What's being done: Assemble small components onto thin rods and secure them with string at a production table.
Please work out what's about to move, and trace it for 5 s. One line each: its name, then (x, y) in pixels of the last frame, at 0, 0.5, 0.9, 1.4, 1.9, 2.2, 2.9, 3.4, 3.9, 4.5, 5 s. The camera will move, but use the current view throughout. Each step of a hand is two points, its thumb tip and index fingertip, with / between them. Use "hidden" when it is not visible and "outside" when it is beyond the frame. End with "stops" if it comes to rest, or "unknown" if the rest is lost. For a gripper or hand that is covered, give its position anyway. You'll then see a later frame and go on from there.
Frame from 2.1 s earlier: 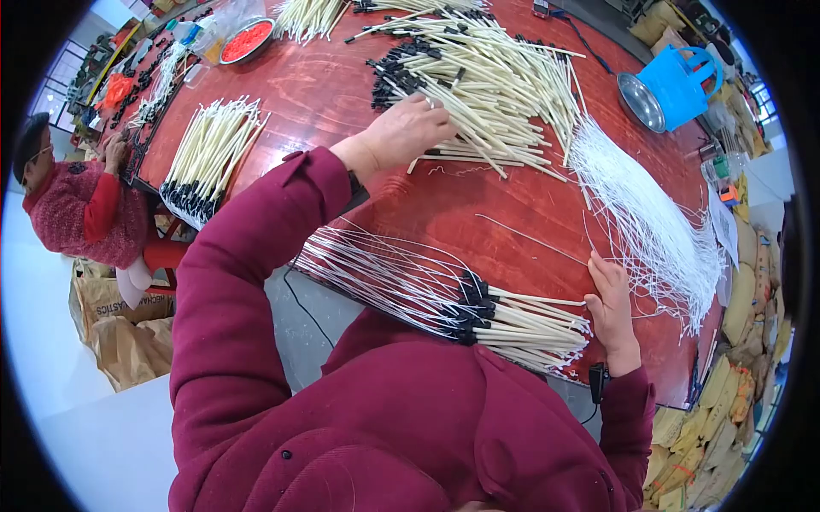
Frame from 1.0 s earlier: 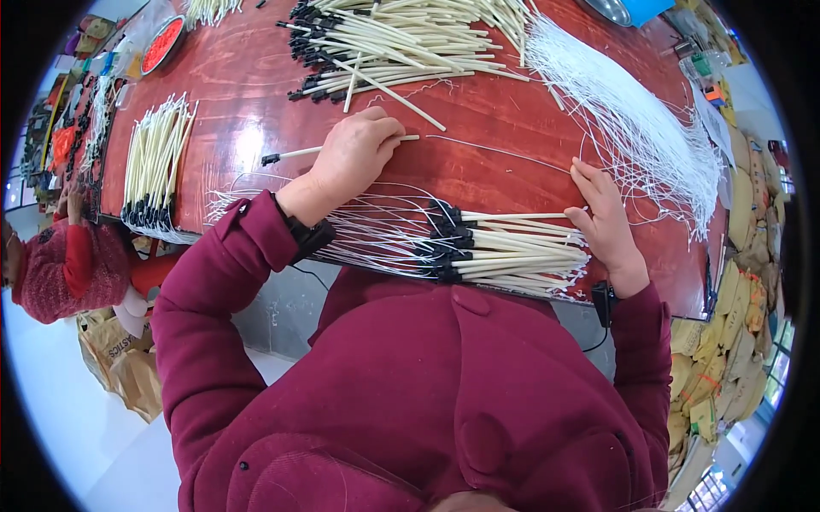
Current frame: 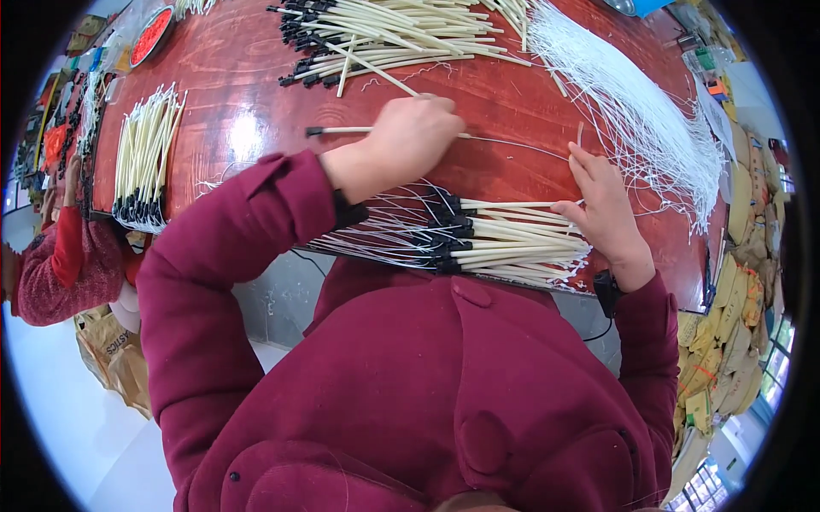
cream rod with black tip: (389, 131) (467, 141) (453, 140) (487, 145) (523, 202) (523, 204) (523, 204) hidden hidden hidden hidden
thin white string: (525, 145) (547, 158) (512, 152) (396, 144) (375, 168) (401, 173) hidden hidden hidden hidden hidden
cream rod with black tip: (381, 72) (381, 72) (381, 72) (381, 72) (381, 72) (381, 72) (381, 72) (381, 72) (381, 72) (377, 75) (335, 80)
thin white string: hidden hidden hidden hidden (583, 166) (580, 168) (558, 141) (509, 141) (505, 139) (501, 144) (496, 145)
left hand: (442, 132)/(442, 132) (484, 86)/(474, 85) (388, 133)/(383, 114) (371, 145)/(370, 137) (199, 188)/(194, 178) (436, 130)/(434, 117) (466, 138)/(461, 131) (410, 142)/(406, 135) (403, 138)/(399, 135) (397, 104)/(393, 95) (366, 102)/(386, 86)
right hand: (559, 204)/(573, 155) (550, 197)/(564, 144) (518, 172)/(515, 152) (549, 159)/(552, 156) (581, 250)/(584, 233) (581, 212)/(587, 178) (588, 195)/(589, 166) (550, 190)/(547, 146) (547, 184)/(549, 132) (547, 194)/(549, 142) (545, 190)/(548, 143)

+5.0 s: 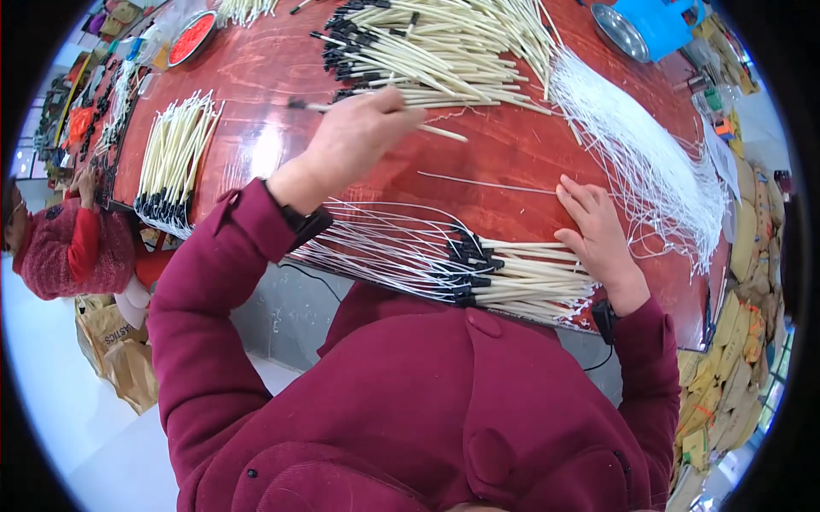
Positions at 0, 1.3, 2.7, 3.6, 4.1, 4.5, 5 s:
cream rod with black tip: (378, 115) (348, 169) (481, 170) (470, 175) (465, 179) (471, 183) (475, 186)
thin white string: (515, 188) (507, 187) (554, 215) (546, 205) (538, 205) (543, 211) (545, 205)
left hand: (401, 138)/(421, 125) (368, 171)/(372, 161) (489, 147)/(489, 142) (462, 173)/(463, 167) (458, 178)/(459, 172) (464, 179)/(466, 175) (475, 185)/(477, 179)
right hand: (558, 233)/(563, 188) (552, 240)/(562, 190) (552, 234)/(567, 178) (554, 253)/(556, 205) (540, 255)/(547, 205) (543, 257)/(550, 205) (536, 265)/(542, 209)

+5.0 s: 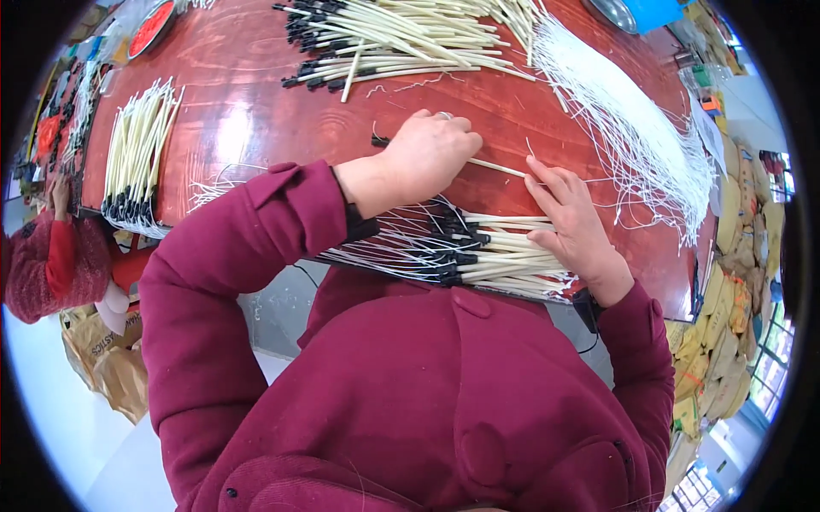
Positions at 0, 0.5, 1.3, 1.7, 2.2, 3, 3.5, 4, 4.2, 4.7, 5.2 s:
cream rod with black tip: (455, 156) (448, 154) (524, 208) (515, 212) (515, 212) hidden hidden hidden hidden hidden hidden
thin white string: (529, 174) (518, 171) (370, 175) (405, 186) hidden hidden hidden hidden hidden hidden hidden
cream rod with black tip: hidden hidden hidden hidden hidden hidden hidden (451, 27) (458, 30) (304, 137) (323, 139)
thin white string: hidden hidden (573, 191) (565, 192) (544, 151) (506, 158) (507, 161) (503, 158) (501, 159) (500, 153) (497, 153)
left hand: (454, 155)/(457, 149) (381, 134)/(373, 128) (180, 167)/(180, 168) (483, 150)/(489, 132) (472, 125)/(470, 121) (417, 133)/(408, 122) (440, 30)/(439, 21) (469, 27)/(468, 26) (472, 32)/(477, 30) (338, 130)/(339, 121) (357, 136)/(360, 129)
right hand: (523, 238)/(527, 179) (513, 189)/(511, 163) (580, 263)/(586, 252) (573, 217)/(575, 193) (570, 204)/(569, 172) (543, 230)/(557, 171) (543, 230)/(557, 175) stops

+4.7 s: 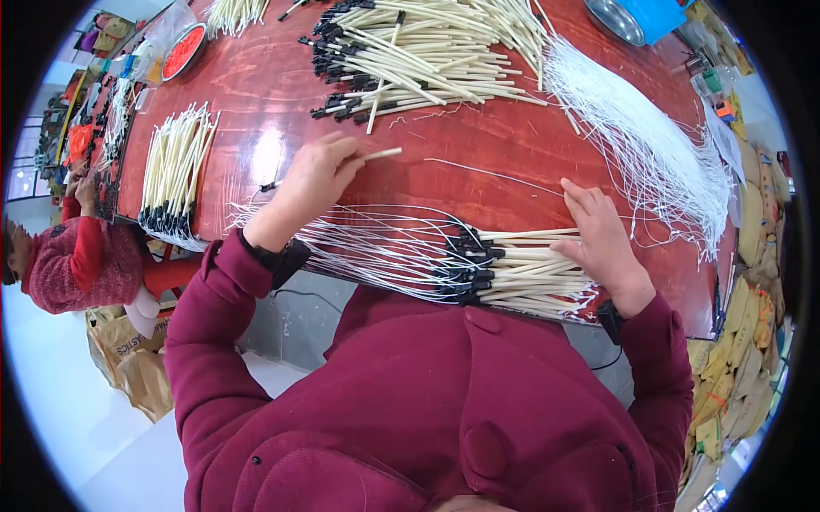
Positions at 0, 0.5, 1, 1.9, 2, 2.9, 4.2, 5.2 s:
cream rod with black tip: (331, 166) (348, 168) (352, 167) (360, 162) (370, 158) (409, 145) (478, 174) (486, 180)
thin white string: (515, 179) (512, 179) (512, 172) (514, 164) (517, 154) (529, 167) (554, 203) (532, 200)
left hand: (361, 160)/(362, 152) (379, 166)/(382, 159) (382, 165)/(384, 158) (394, 159)/(394, 153) (403, 158)/(403, 156) (446, 152)/(478, 136) (532, 198)/(533, 188) (448, 174)/(445, 160)
right hand: (555, 247)/(568, 196) (552, 249)/(569, 195) (555, 248)/(568, 194) (558, 247)/(568, 195) (559, 246)/(567, 195) (559, 246)/(567, 195) (530, 248)/(542, 179) (515, 210)/(513, 186)

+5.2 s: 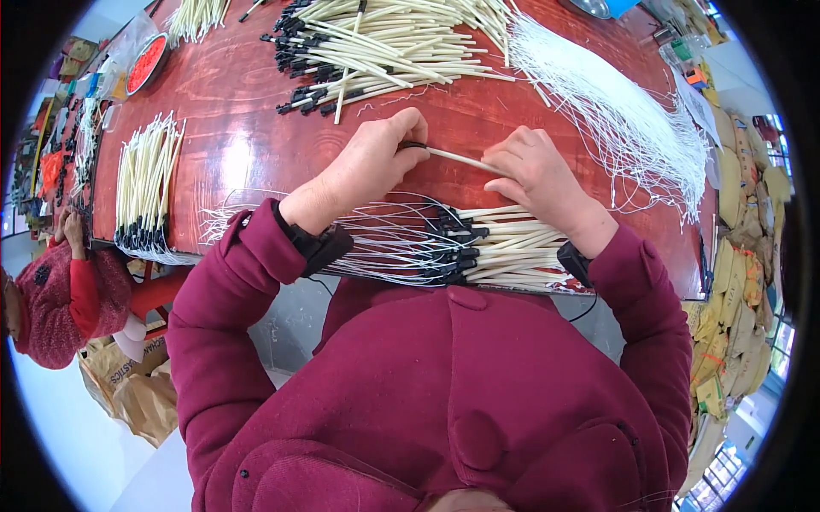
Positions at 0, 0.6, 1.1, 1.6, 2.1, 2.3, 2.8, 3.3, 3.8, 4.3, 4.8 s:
cream rod with black tip: (461, 159) (469, 158) (515, 149) (513, 206) (515, 208) (515, 208) (515, 208) (515, 208) (515, 208) hidden hidden
thin white string: (510, 174) (409, 147) (410, 147) (365, 194) (382, 194) hidden hidden hidden hidden hidden hidden
thin white string: hidden hidden hidden hidden hidden hidden hidden (594, 131) (566, 157) (530, 156) (494, 155)
left hand: (423, 155)/(418, 142) (423, 158)/(426, 142) (285, 160)/(291, 155) (205, 239)/(206, 227) (302, 123)/(304, 103) (483, 114)/(482, 98) (568, 127)/(568, 119) (581, 123)/(580, 119) (489, 153)/(482, 148) (454, 154)/(446, 152) (395, 146)/(384, 149)
right hand: (493, 186)/(489, 162) (494, 173)/(501, 169) (549, 162)/(556, 157) (561, 252)/(563, 235) (577, 215)/(583, 170) (577, 217)/(581, 181) (591, 204)/(598, 175) (588, 206)/(597, 178) (578, 197)/(586, 159) (545, 200)/(555, 155) (547, 204)/(555, 159)

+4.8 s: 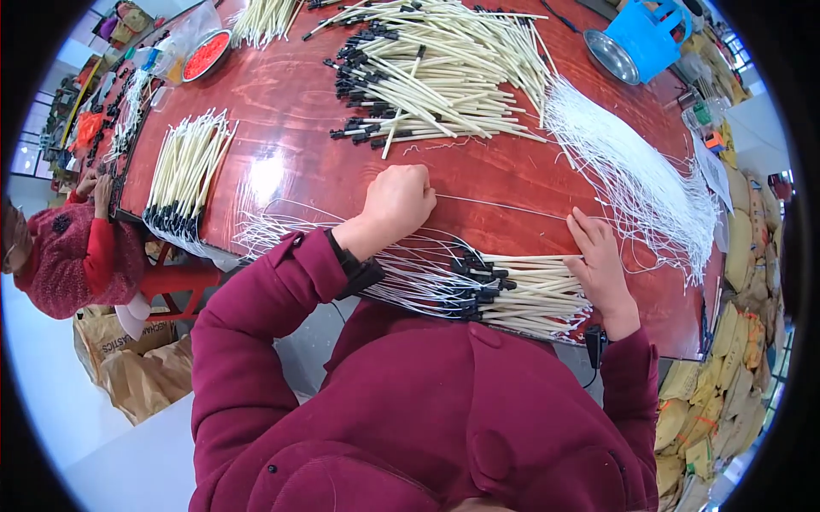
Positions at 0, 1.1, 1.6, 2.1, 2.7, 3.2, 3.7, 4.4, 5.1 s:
cream rod with black tip: hidden (439, 31) (429, 141) (347, 189) (350, 189) (372, 189) (466, 192) (486, 200) (532, 259)
thin white string: (519, 209) hidden (530, 211) (511, 205) (511, 204) (515, 204) (543, 207) (407, 177) (431, 232)
left hand: (432, 188)/(421, 189) (460, 34)/(472, 25) (466, 166)/(484, 158) (395, 194)/(401, 187) (398, 190)/(405, 181) (421, 194)/(425, 191) (492, 214)/(494, 201) (308, 126)/(303, 129) (403, 162)/(396, 142)

